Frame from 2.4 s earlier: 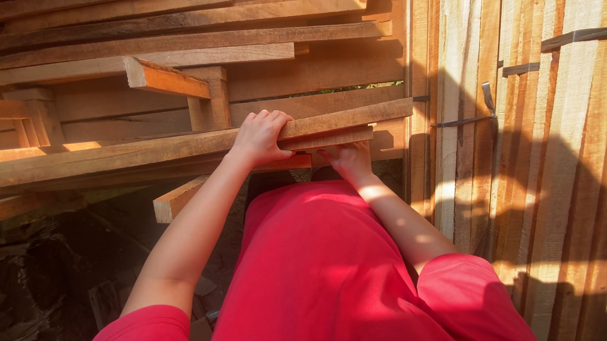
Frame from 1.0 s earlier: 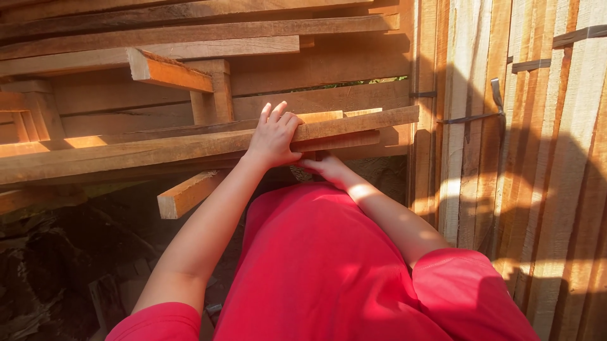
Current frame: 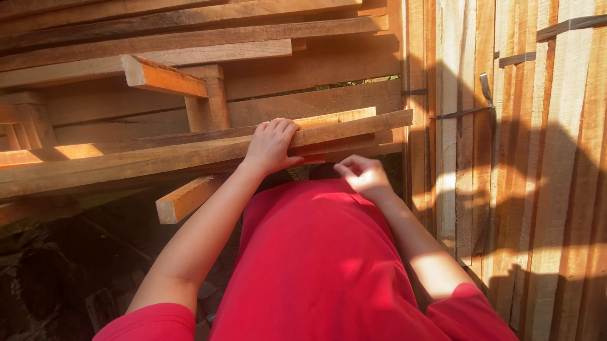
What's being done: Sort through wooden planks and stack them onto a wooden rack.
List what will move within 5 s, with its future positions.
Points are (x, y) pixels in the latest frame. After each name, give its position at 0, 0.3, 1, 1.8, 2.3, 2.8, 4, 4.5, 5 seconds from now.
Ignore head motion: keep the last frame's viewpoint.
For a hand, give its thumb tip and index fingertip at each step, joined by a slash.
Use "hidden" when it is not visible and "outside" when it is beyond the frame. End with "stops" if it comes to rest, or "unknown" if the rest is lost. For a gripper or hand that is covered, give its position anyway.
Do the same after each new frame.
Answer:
long brown wooden plank: (100, 168) (100, 170) (95, 171) (91, 146) (96, 143) (95, 138) (101, 140) stops
left hand: (298, 160)/(295, 130) (271, 168)/(264, 132) (262, 162)/(261, 141) (264, 137)/(260, 121) (268, 140)/(259, 122) (262, 132)/(249, 120) (235, 115)/(236, 122) (238, 114)/(239, 122) (239, 119)/(241, 123)
right hand: (332, 172)/(334, 167) (321, 163)/(318, 126) (317, 152)/(311, 132) (313, 127)/(312, 112) (354, 95)/(352, 95) (374, 102)/(377, 87) (362, 96)/(373, 95) (371, 96)/(368, 101) (390, 83)/(371, 93)

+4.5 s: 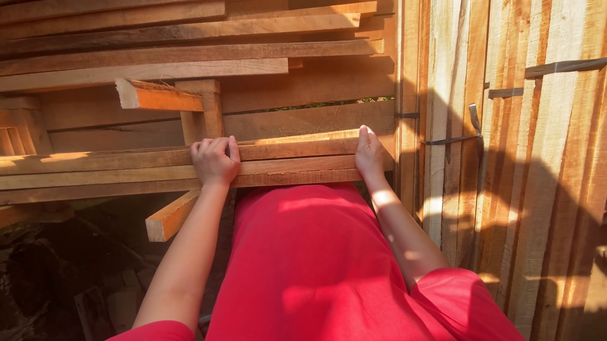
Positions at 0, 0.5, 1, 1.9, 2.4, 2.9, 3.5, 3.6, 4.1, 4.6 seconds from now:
long brown wooden plank: (93, 161) (90, 160) (92, 161) (83, 161) (52, 174) (72, 154) (66, 160) (59, 161) (52, 159) (48, 154)
long pale wooden plank: (95, 176) (95, 176) (95, 176) (95, 176) (95, 176) (95, 176) (95, 176) (95, 176) (76, 172) (71, 169)
long tan wooden plank: (92, 190) (92, 190) (92, 190) (92, 190) (92, 190) (92, 190) (92, 190) (92, 190) (72, 186) (66, 182)
left hand: (230, 137)/(230, 144) (231, 142)/(233, 145) (233, 143)/(233, 144) (229, 139)/(229, 145) (111, 129)/(129, 129) (86, 140)/(89, 147) (61, 149)/(72, 158) (52, 152)/(64, 160) (6, 160)/(74, 179) (1, 158)/(70, 176)
right hand: (362, 128)/(359, 130) (381, 118)/(363, 122) (360, 122)/(346, 125) (305, 143)/(318, 143) (287, 148)/(287, 144) (14, 177)/(15, 159) (83, 147)/(119, 151) (88, 146)/(125, 150) (66, 145)/(113, 146) (73, 141)/(112, 145)

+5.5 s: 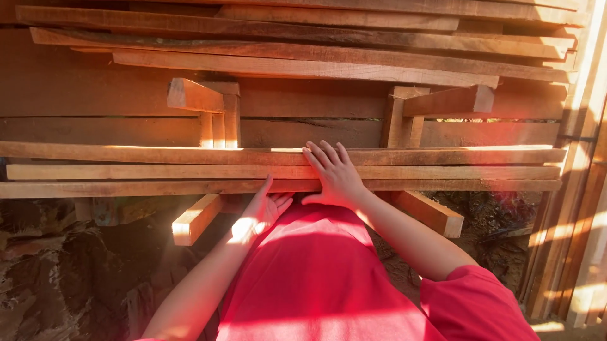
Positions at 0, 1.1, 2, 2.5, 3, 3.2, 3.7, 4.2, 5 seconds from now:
long brown wooden plank: (277, 156) (280, 120) (286, 118) (281, 118) (276, 121) (281, 118) (279, 121) (280, 122) (284, 126)
long pale wooden plank: (280, 172) (281, 135) (288, 131) (282, 132) (277, 136) (283, 133) stops
long tan wooden plank: (275, 186) (276, 149) (281, 146) (276, 146) (272, 150) (276, 148) stops
left hand: (270, 169)/(275, 178) (265, 133)/(275, 139) (286, 158)/(286, 106) (300, 159)/(297, 166) (285, 140)/(294, 142) (285, 136)/(293, 147) (307, 167)/(299, 118) (294, 161)/(292, 113) (292, 166)/(284, 132)
right hand: (305, 201)/(306, 149) (335, 156)/(331, 112) (332, 158)/(333, 109) (319, 157)/(329, 109) (300, 120)/(321, 119) (301, 121)/(320, 113) (307, 155)/(327, 110) (334, 164)/(357, 107) (344, 166)/(354, 114)

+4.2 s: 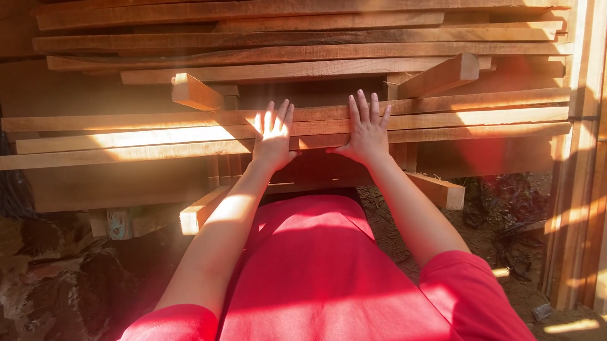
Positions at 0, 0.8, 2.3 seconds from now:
long brown wooden plank: (280, 116) (284, 119) (292, 113)
long pale wooden plank: (283, 130) (287, 133) (295, 128)
long tan wooden plank: (278, 144) (283, 147) (290, 142)
left hand: (297, 154)/(291, 106) (294, 158)/(285, 124) (310, 151)/(297, 103)
right hand: (336, 153)/(352, 95) (346, 155)/(350, 102) (331, 152)/(334, 103)

